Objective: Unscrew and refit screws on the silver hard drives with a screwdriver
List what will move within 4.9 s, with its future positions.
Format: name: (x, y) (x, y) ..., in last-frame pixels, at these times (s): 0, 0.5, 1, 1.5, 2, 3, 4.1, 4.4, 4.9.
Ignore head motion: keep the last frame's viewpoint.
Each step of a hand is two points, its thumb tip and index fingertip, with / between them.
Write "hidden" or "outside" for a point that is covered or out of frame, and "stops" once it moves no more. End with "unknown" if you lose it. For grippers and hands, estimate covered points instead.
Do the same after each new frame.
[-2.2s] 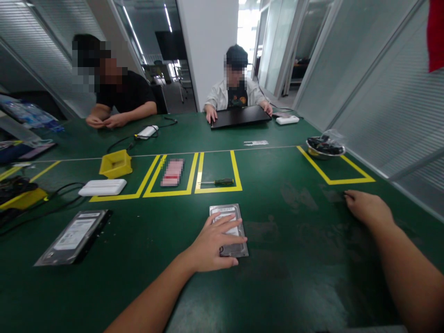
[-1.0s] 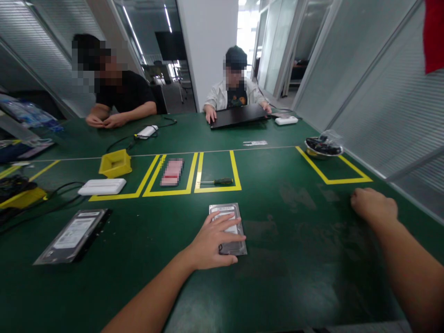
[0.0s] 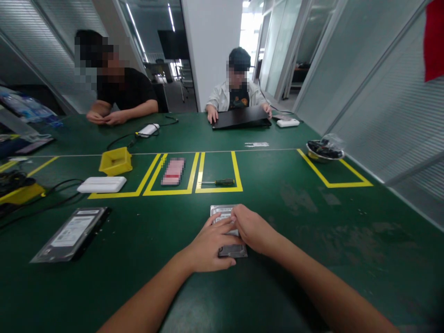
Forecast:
green and yellow screwdriver: (220, 183) (220, 183) (220, 183) (220, 183) (217, 184) (257, 185) (259, 213) stops
left hand: (236, 267)/(246, 245) (228, 229)/(229, 226) (229, 223)/(231, 221) (216, 220)/(217, 223) (212, 219)/(213, 221) (210, 212)/(209, 213) (206, 207)/(207, 207) stops
right hand: (234, 219)/(233, 224) (235, 219)/(235, 224) (230, 221)/(232, 227) (226, 216)/(223, 219) (224, 187)/(221, 178) (249, 187)/(248, 179) (225, 235)/(224, 212) stops

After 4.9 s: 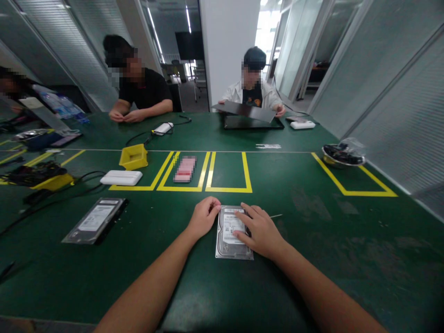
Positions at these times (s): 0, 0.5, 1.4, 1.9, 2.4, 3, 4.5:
green and yellow screwdriver: (269, 217) (258, 224) (257, 224) (255, 224) (255, 220) (268, 215) (268, 215)

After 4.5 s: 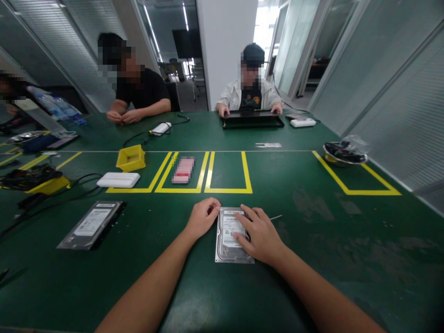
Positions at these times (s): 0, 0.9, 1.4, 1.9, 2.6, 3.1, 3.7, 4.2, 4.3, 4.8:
green and yellow screwdriver: (269, 220) (269, 220) (269, 220) (270, 221) (254, 207) (235, 189) (225, 188) stops
right hand: (236, 234)/(235, 214) (236, 234)/(235, 215) (235, 234)/(234, 215) (236, 235)/(234, 215) (249, 207)/(245, 203) (227, 191)/(228, 180) (224, 185)/(221, 178) (221, 186)/(219, 181) stops

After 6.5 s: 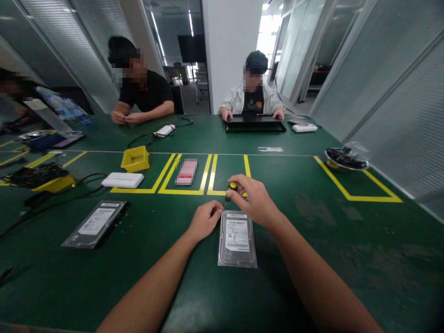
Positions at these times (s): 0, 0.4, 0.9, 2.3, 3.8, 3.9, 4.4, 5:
right hand: (230, 192)/(228, 185) (226, 195)/(224, 188) (225, 195)/(221, 188) (225, 194)/(217, 188) stops

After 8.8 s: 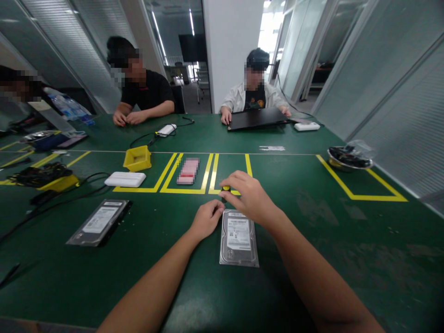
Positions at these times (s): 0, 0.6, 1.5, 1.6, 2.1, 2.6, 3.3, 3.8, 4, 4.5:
right hand: (222, 193)/(220, 188) (229, 189)/(218, 185) stops

